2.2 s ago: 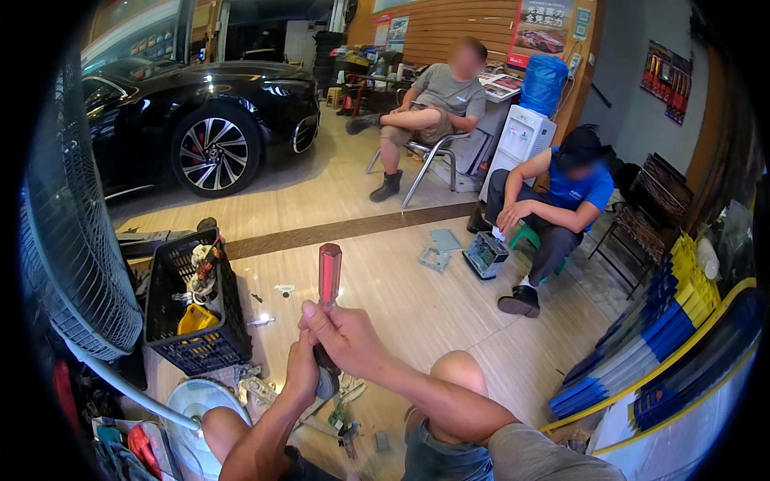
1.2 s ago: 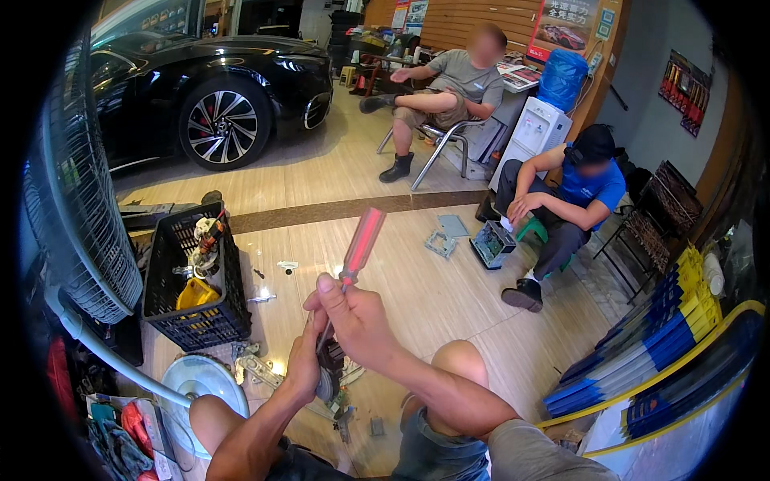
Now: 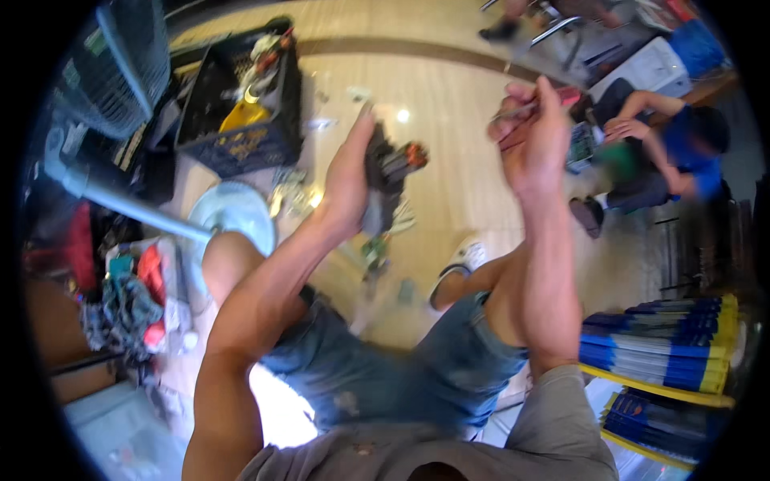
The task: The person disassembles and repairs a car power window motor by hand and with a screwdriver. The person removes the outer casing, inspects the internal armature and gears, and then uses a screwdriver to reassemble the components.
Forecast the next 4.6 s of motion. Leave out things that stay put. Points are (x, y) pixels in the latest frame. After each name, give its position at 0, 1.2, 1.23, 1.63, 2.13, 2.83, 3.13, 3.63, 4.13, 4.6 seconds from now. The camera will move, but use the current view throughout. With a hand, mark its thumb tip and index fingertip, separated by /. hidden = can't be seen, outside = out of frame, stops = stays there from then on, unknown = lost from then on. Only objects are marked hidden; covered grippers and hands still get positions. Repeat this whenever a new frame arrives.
red-handled screwdriver: (539, 105) (419, 267) stops
black power window motor with exposed armature: (385, 174) (361, 194) (360, 194) (380, 204) (388, 260) (395, 247) (398, 236) (396, 244) (403, 223) (408, 210)
left hand: (359, 113)/(390, 162) (338, 105)/(378, 194) (340, 105)/(379, 195) (365, 123)/(395, 198) (390, 182)/(412, 199) (396, 182)/(412, 196) (400, 170)/(418, 185) (403, 170)/(421, 185) (406, 165)/(423, 190) (408, 155)/(424, 185)
right hand: (543, 84)/(511, 91) (447, 258)/(455, 254) (448, 249)/(455, 247) (466, 73)/(443, 82) (383, 181)/(376, 193) (394, 144)/(393, 179) (409, 133)/(397, 165) (401, 145)/(391, 174) (429, 129)/(412, 156) (438, 130)/(420, 162)

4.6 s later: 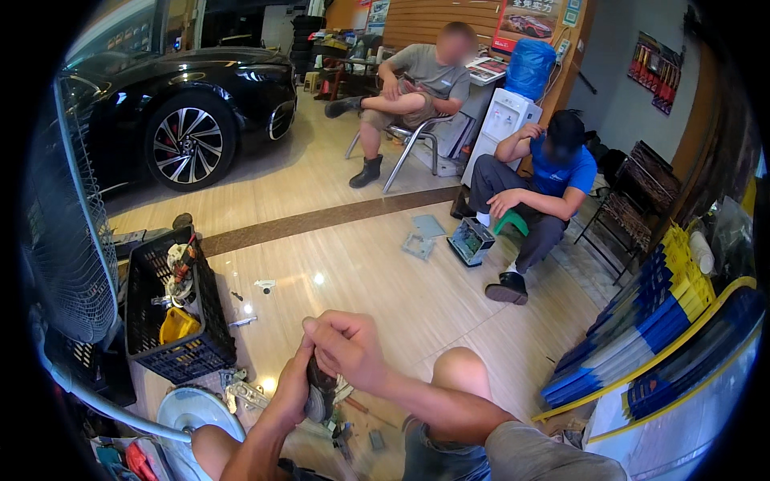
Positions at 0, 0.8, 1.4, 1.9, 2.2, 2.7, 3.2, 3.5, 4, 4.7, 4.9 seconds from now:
black power window motor with exposed armature: (320, 382) (337, 362) (336, 361) (333, 362) (330, 360) (329, 360) (327, 365) (320, 366) (281, 362) (277, 359) (272, 358)
left hand: (305, 337)/(329, 355) (280, 343)/(314, 360) (320, 354)/(330, 341) (331, 364)/(329, 343) (332, 363)/(319, 345) (325, 361)/(316, 342) (323, 363)/(316, 345) (313, 362)/(306, 346) (270, 343)/(263, 323) (263, 336)/(256, 318) (256, 333)/(255, 317)
right hand: (309, 323)/(308, 349) (355, 280)/(348, 306) (369, 270)/(356, 299) (358, 277)/(349, 304) (359, 277)/(350, 300) (354, 276)/(346, 301) (352, 279)/(346, 306) (333, 290)/(331, 314) (299, 337)/(296, 335) (298, 361)/(298, 353) (298, 355)/(297, 351)

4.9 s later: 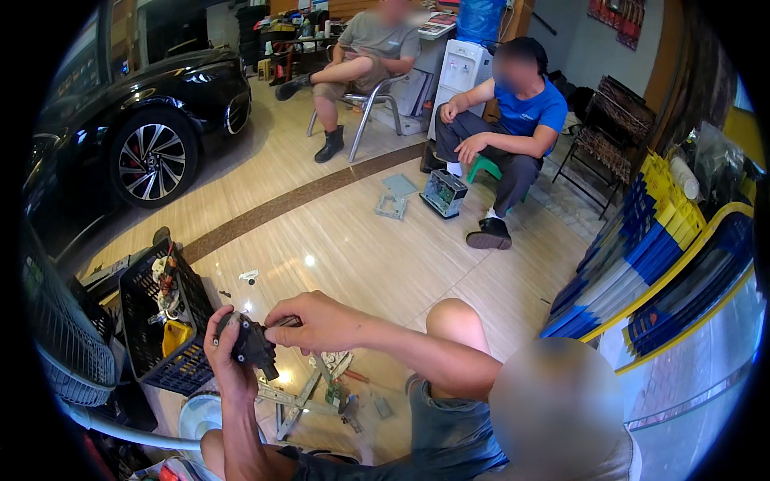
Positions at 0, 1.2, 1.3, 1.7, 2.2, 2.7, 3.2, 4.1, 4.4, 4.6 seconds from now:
black power window motor with exposed armature: (251, 343) (248, 345) (246, 345) (252, 337) (266, 349) (292, 365) (295, 367) (286, 348) stops
left hand: (232, 321)/(230, 307) (215, 320)/(230, 311) (214, 321)/(229, 310) (220, 328)/(235, 305) (241, 358)/(248, 323) (279, 372)/(287, 346) (307, 386)/(309, 364) (305, 358)/(294, 340) (305, 358)/(289, 341) (303, 356)/(286, 334)
right hand: (271, 334)/(274, 331) (279, 337)/(266, 324) (279, 335)/(266, 321) (278, 327)/(265, 310) (281, 328)/(262, 310) (295, 347)/(277, 330) (292, 359)/(276, 344) (285, 335)/(276, 317) (292, 334)/(283, 317) (292, 336)/(282, 325)

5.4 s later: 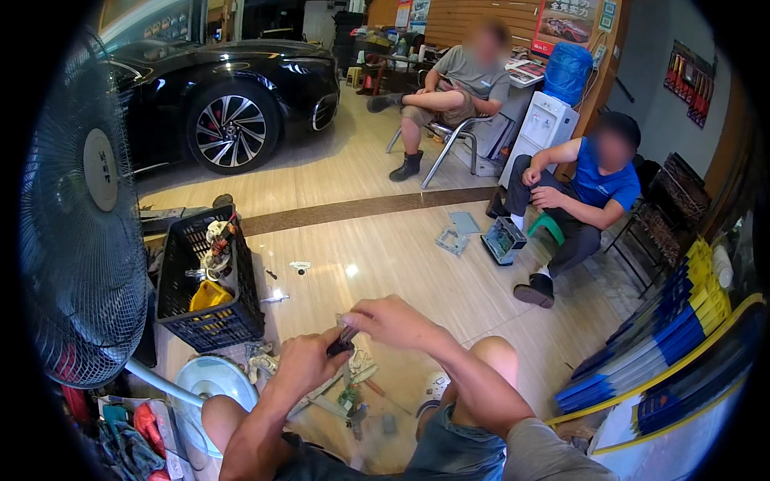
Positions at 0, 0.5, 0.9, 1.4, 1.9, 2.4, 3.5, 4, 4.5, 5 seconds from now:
right hand: (353, 326)/(355, 321) (347, 337)/(354, 329) (345, 339)/(348, 329) (349, 341)/(351, 329) (355, 340)/(359, 331) (349, 342)/(350, 330) (357, 336)/(357, 322) (367, 337)/(371, 327) (367, 329)/(369, 325) (368, 339)/(364, 329)

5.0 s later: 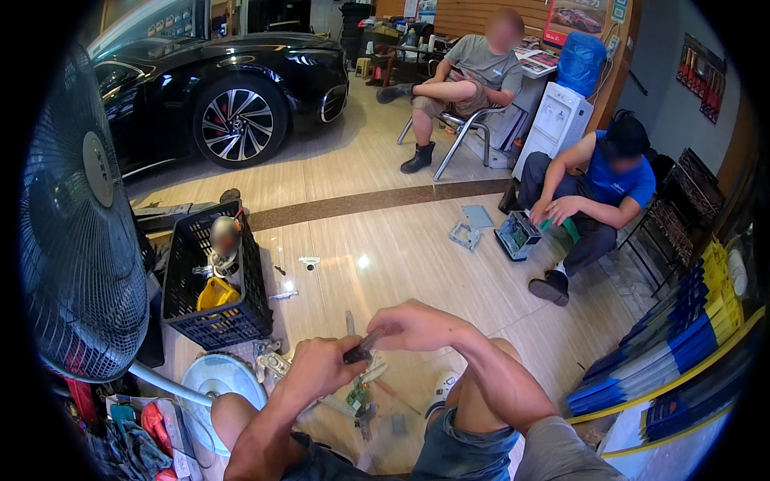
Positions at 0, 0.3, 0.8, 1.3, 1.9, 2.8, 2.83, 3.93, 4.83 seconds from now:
black power window motor with exposed armature: (357, 352) (355, 353) (353, 358) (351, 357) (348, 363) (357, 322) (356, 320) (344, 328) (337, 336)
left hand: (365, 362)/(358, 347) (363, 364)/(356, 348) (363, 368)/(357, 351) (360, 369)/(356, 350) (353, 373)/(345, 358) (355, 341)/(346, 312) (356, 339)/(348, 311) (315, 303)/(342, 321) (303, 295)/(342, 321)
right hand: (377, 344)/(372, 332) (374, 345)/(370, 334) (368, 353)/(365, 342) (369, 347)/(369, 338) (364, 354)/(364, 347) (378, 324)/(376, 305) (378, 323)/(377, 304) (368, 333)/(367, 312) (365, 339)/(357, 316)

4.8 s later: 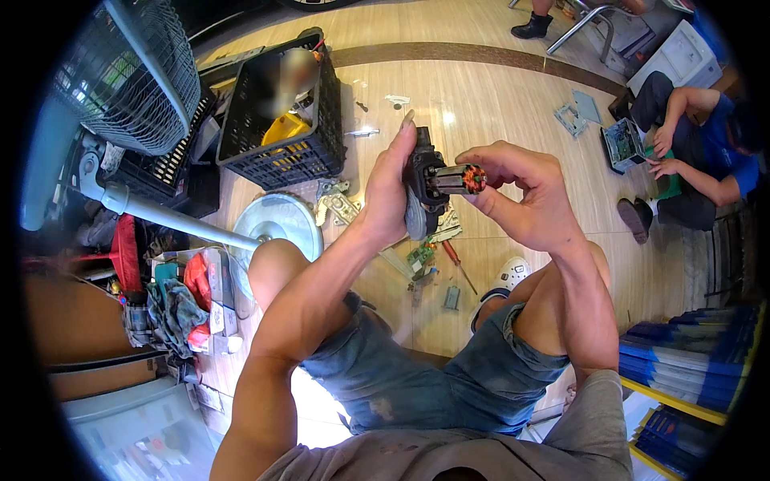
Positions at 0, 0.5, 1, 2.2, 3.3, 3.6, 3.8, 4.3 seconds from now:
black power window motor with exposed armature: (430, 182) (421, 175) (418, 167) (424, 170) (420, 176) (420, 175) (420, 173) (431, 184)
left hand: (394, 123)/(438, 164) (385, 117)/(447, 164) (383, 113)/(447, 149) (396, 122)/(444, 165) (386, 123)/(449, 176) (386, 122)/(453, 174) (384, 120)/(435, 151) (414, 128)/(434, 158)
right hand: (466, 194)/(463, 161) (448, 188)/(438, 169) (442, 178)/(431, 155) (437, 176)/(436, 167) (433, 180)/(429, 164) (434, 184)/(431, 164) (446, 185)/(443, 146) (443, 173)/(453, 172)

